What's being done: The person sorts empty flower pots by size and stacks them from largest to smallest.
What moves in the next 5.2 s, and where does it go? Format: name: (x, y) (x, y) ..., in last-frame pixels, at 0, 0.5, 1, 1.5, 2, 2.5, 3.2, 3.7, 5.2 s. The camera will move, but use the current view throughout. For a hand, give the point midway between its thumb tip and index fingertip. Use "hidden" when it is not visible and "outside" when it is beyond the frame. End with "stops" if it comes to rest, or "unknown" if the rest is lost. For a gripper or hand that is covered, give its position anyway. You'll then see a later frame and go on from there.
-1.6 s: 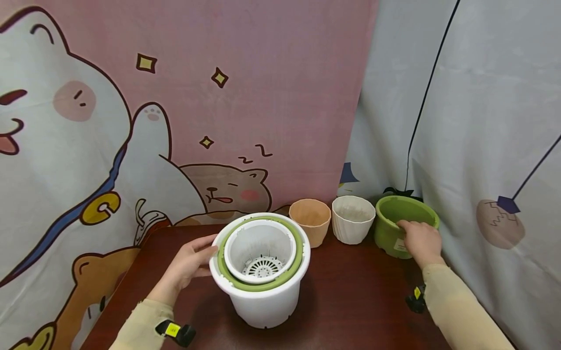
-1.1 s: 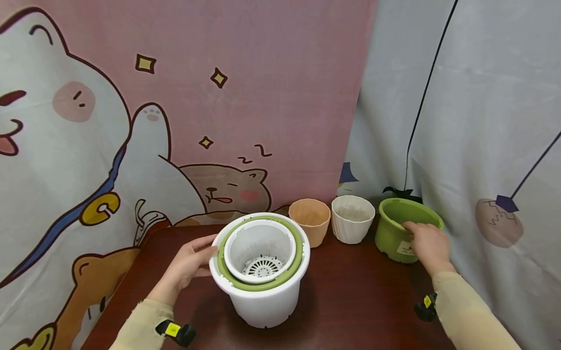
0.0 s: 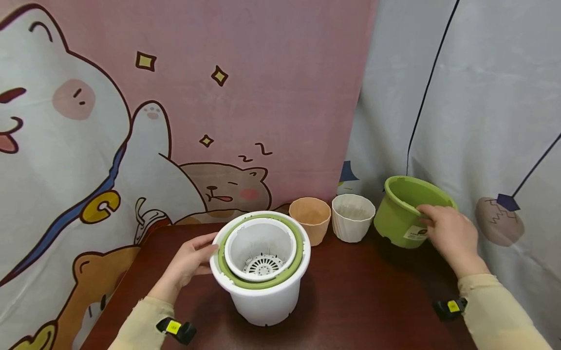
small green plastic flower pot: (410, 213) (397, 201) (375, 198) (353, 192) (335, 188) (313, 188) (286, 197) (271, 209) (258, 235)
right hand: (428, 215) (418, 206) (397, 204) (379, 202) (363, 199) (345, 199) (319, 209) (304, 219) (290, 245)

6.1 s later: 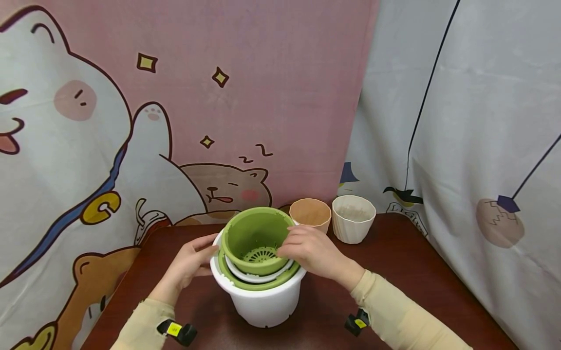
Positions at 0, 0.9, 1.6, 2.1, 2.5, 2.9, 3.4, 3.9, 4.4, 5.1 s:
right hand: (288, 254) (287, 262) (307, 247) (319, 241) (331, 236) (341, 232) (350, 225) (356, 220) (356, 223) (356, 227)

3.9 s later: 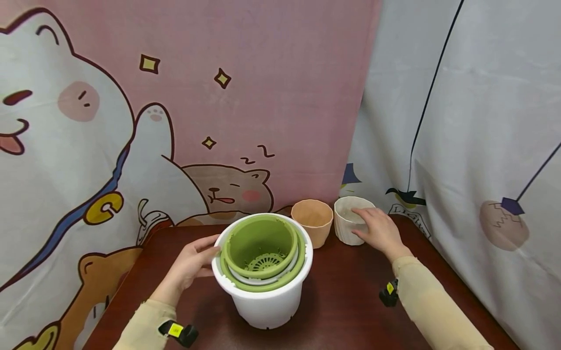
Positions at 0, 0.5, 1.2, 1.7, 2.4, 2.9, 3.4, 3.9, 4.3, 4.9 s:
cream faceted flower pot: (353, 220) (353, 220) (354, 220) (356, 221) (362, 225) (367, 223) (364, 213) (357, 203) (343, 194) (312, 188)
right hand: (358, 222) (358, 225) (358, 229) (362, 230) (373, 231) (383, 230) (384, 221) (379, 213) (368, 205) (345, 203)

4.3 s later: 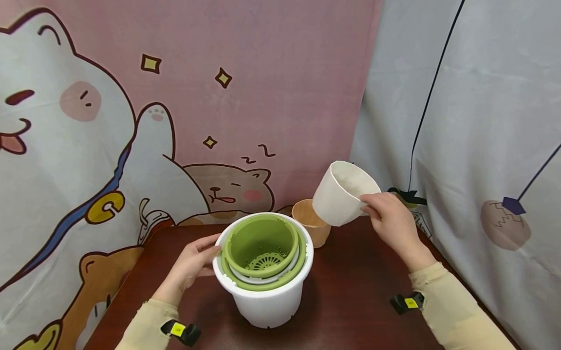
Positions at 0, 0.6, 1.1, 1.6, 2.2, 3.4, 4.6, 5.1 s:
cream faceted flower pot: (344, 193) (315, 187) (293, 193) (275, 210) (265, 226) (261, 239) stops
right hand: (369, 204) (345, 203) (326, 207) (308, 220) (297, 235) (289, 250) (290, 248) (301, 235)

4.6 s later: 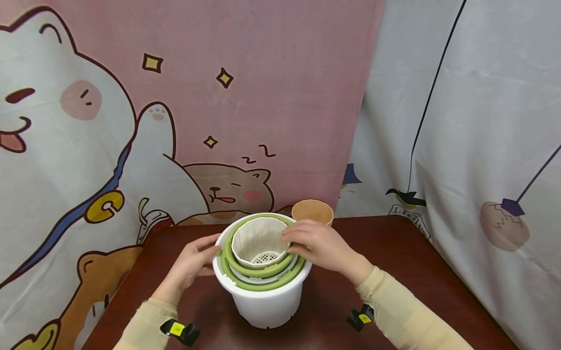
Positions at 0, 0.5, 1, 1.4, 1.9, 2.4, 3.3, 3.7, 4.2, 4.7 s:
peach faceted flower pot: (314, 214) (314, 214) (314, 214) (314, 214) (314, 214) (314, 214) (315, 219) (315, 219) (318, 220) (322, 224)
right hand: (290, 248) (301, 235) (315, 229) (324, 229) (325, 227) (322, 225) (320, 230) (319, 232) (325, 235) (330, 237)

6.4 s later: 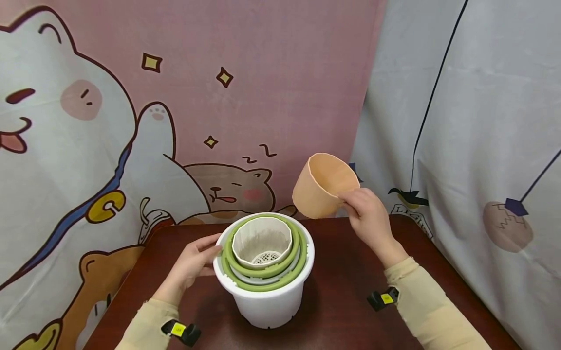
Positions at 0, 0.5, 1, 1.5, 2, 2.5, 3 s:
peach faceted flower pot: (323, 186) (308, 182) (286, 193) (268, 212) (263, 224) (261, 229) (260, 233)
right hand: (346, 202) (335, 201) (316, 210) (299, 225) (295, 232) (293, 236) (289, 242)

